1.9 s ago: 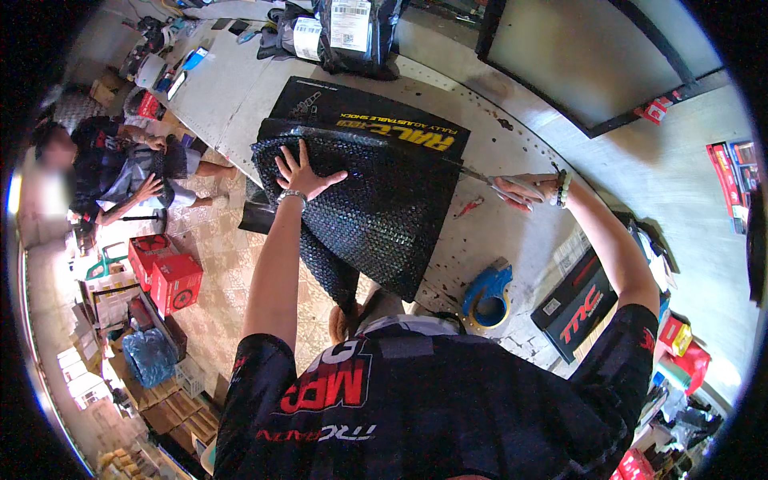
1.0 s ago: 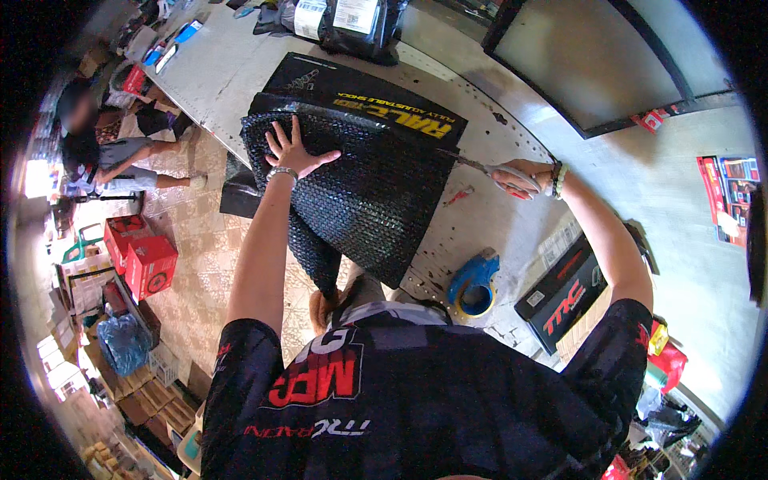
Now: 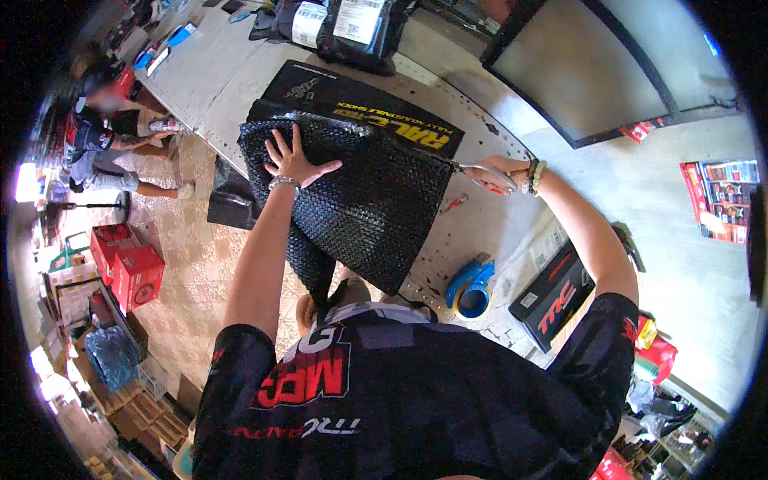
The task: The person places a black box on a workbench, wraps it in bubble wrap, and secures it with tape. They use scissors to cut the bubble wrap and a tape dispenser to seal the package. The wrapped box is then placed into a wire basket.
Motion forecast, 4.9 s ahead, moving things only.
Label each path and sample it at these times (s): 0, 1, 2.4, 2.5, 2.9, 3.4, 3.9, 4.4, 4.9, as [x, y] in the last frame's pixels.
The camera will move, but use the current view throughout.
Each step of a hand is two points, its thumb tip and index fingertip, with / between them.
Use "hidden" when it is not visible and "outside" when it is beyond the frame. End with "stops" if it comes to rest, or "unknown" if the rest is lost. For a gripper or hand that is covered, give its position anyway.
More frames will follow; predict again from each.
black bubble wrap sheet: [348, 202] hidden hidden hidden [345, 190] [342, 188] [338, 186] [330, 183] [327, 185]
scissors with gray and red handles: [470, 172] [455, 161] [417, 143] [410, 140] [395, 135] [365, 129] [360, 126] [355, 123] [322, 117]
right hand: [466, 172]/[488, 186] [443, 162]/[467, 176] [414, 135]/[410, 150] [409, 134]/[404, 148] [395, 128]/[389, 142] [361, 127]/[370, 139] [357, 129]/[369, 139] [360, 118]/[358, 133] [326, 118]/[328, 127]

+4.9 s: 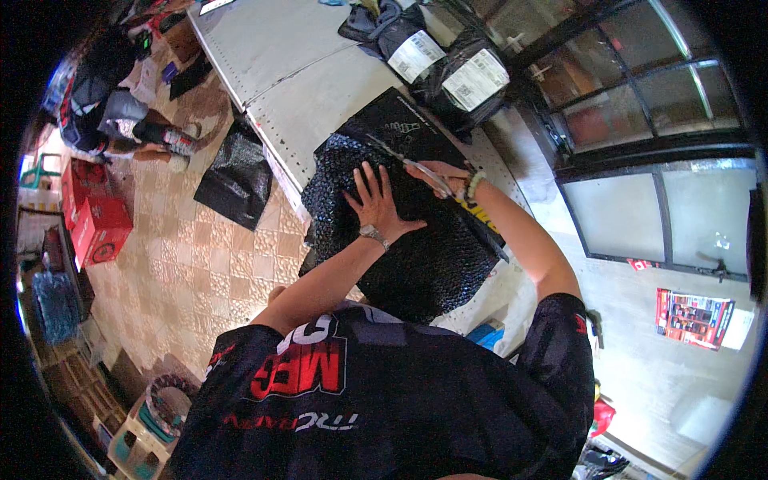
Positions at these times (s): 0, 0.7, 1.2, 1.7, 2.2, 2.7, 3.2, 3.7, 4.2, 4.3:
black TRC Racing box: [415, 156] [415, 156] [415, 156] [415, 156] [417, 179] [465, 150] [475, 141] stops
black bubble wrap sheet: [396, 234] [397, 228] [401, 231] [334, 229] [304, 223] [321, 162] [338, 178] [308, 328] [338, 333] [354, 325]
scissors with gray and red handles: [415, 168] [383, 140] [529, 260] [503, 291] stops
left hand: [422, 226]/[378, 166] [421, 225]/[385, 165] [400, 211]/[395, 192] [236, 202]/[228, 184] [320, 156]/[312, 139] [386, 69]/[372, 57] [390, 125]/[384, 77] [274, 392]/[327, 316] [322, 336]/[308, 319] [345, 370]/[337, 350]
right hand: [414, 168]/[405, 174] [371, 144]/[393, 155] [515, 257]/[518, 267] [455, 266]/[482, 275] [431, 294]/[458, 296] [525, 231]/[537, 238] [485, 232]/[516, 243] [460, 320]/[474, 312] [389, 365]/[389, 347] [382, 366]/[383, 347]

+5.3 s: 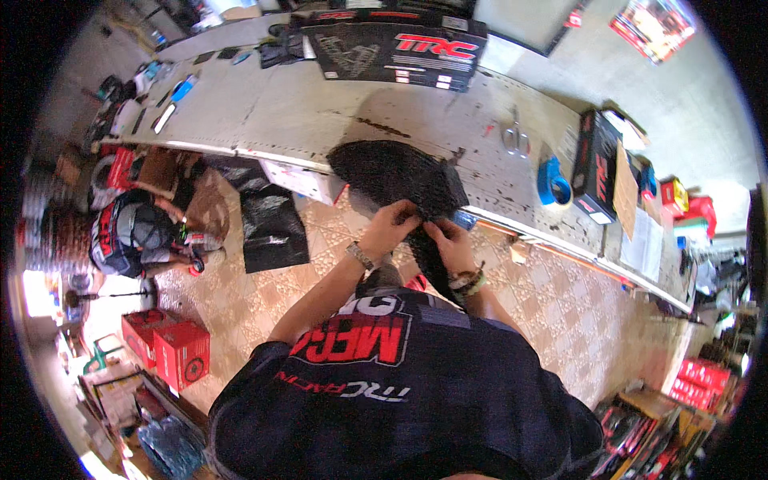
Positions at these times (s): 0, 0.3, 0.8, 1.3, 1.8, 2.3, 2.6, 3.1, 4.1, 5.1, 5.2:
black TRC Racing box: [396, 52] [396, 52] [396, 52] [396, 52] [396, 52] [396, 52] [395, 52] [393, 108] [396, 150] [403, 134] [397, 132]
black bubble wrap sheet: [402, 190] [399, 218] [363, 250] [352, 210] [337, 144] [356, 95] [405, 30] stops
left hand: [415, 221]/[416, 215] [298, 214]/[306, 209] [265, 266]/[269, 260] [260, 272]/[267, 270] [215, 164]/[219, 167] [276, 87]/[274, 95] [305, 40]/[311, 46] [298, 104]/[302, 105] [312, 116]/[313, 123] [306, 93]/[311, 104] [303, 83]/[310, 95]
right hand: [426, 227]/[424, 224] [500, 242]/[486, 235] [571, 291]/[563, 286] [548, 229]/[541, 226] [579, 164]/[573, 167] [560, 132]/[554, 140] [515, 68]/[500, 80] [477, 100]/[481, 106] [482, 135]/[484, 143] [496, 110]/[491, 122] [502, 99]/[486, 110]

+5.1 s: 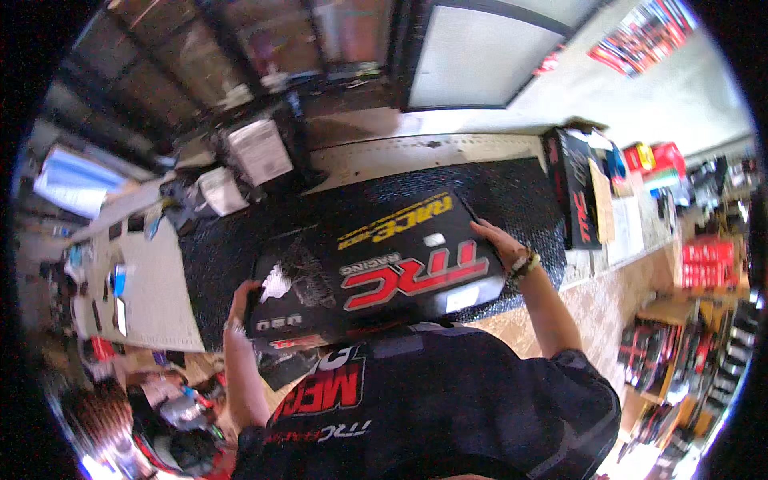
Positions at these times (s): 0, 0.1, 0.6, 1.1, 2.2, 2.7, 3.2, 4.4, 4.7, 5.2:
black TRC Racing box: [374, 266] [369, 271] [342, 223] [350, 218] stops
black bubble wrap sheet: [372, 234] [372, 234] [372, 234] [426, 301] [336, 326] stops
scissors with gray and red handles: hidden hidden hidden hidden [459, 262] [414, 324] [339, 342] [267, 257] [278, 248] [277, 263]
left hand: [253, 279]/[266, 285] [244, 272]/[259, 278] [203, 234]/[223, 227] [268, 257]/[268, 254] [471, 284]/[460, 256] [419, 326]/[412, 313] [356, 333]/[339, 321] [237, 252]/[228, 242] stops
right hand: [473, 223]/[465, 224] [478, 211]/[459, 222] [495, 210]/[516, 196] [516, 216]/[527, 212] [468, 300]/[477, 279] [419, 293]/[402, 279] [362, 326]/[329, 326] [271, 271]/[264, 262] [295, 259]/[295, 255] [284, 266]/[277, 258]

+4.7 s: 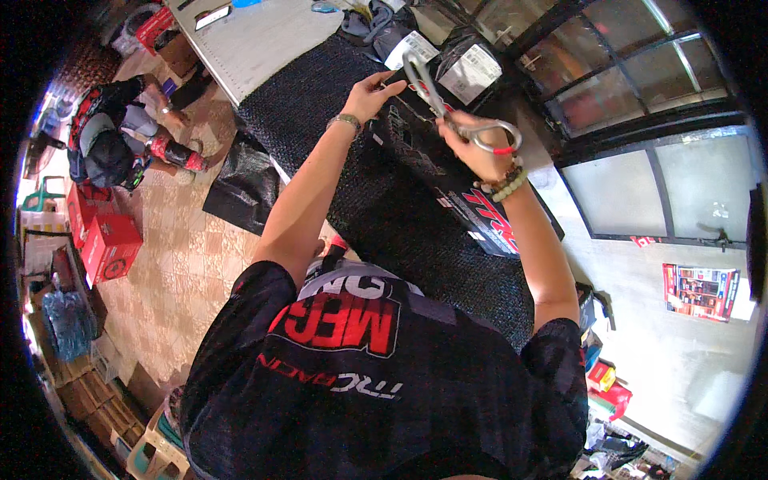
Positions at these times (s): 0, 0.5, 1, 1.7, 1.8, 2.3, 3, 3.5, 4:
scissors with gray and red handles: [454, 115] [456, 117] [449, 114] [447, 127] [456, 129] [564, 186] [540, 243] [540, 242] [558, 273]
right hand: [445, 135]/[447, 133] [452, 125]/[453, 117] [436, 118]/[436, 110] [440, 131]/[438, 120] [447, 133]/[447, 124] [541, 178]/[538, 171] [522, 230]/[526, 232] [523, 231]/[526, 224] [541, 261]/[540, 257]

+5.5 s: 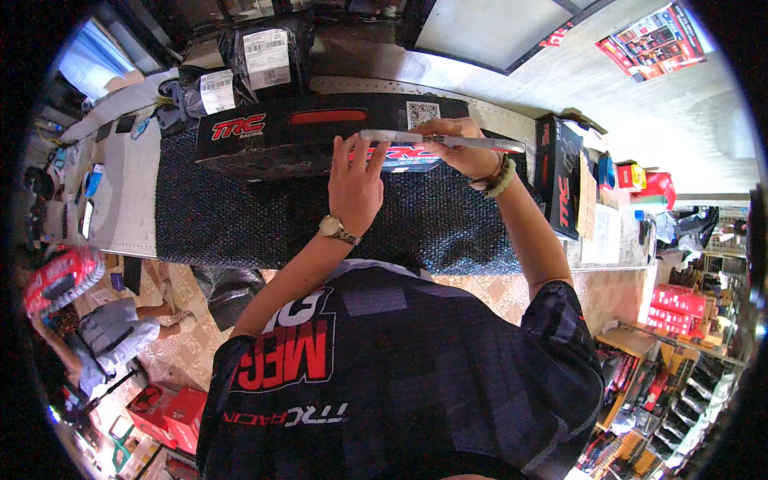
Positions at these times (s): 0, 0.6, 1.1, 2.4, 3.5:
scissors with gray and red handles: [439, 140] [492, 157] [431, 188] [484, 146] [475, 148]
left hand: [374, 176]/[384, 141] [376, 175]/[387, 140] [375, 175]/[388, 140] [345, 175]/[350, 141] [387, 146]/[397, 100]
right hand: [418, 147]/[415, 134] [457, 160]/[453, 144] [424, 178]/[410, 158] [475, 150]/[476, 163] [404, 175]/[430, 165]

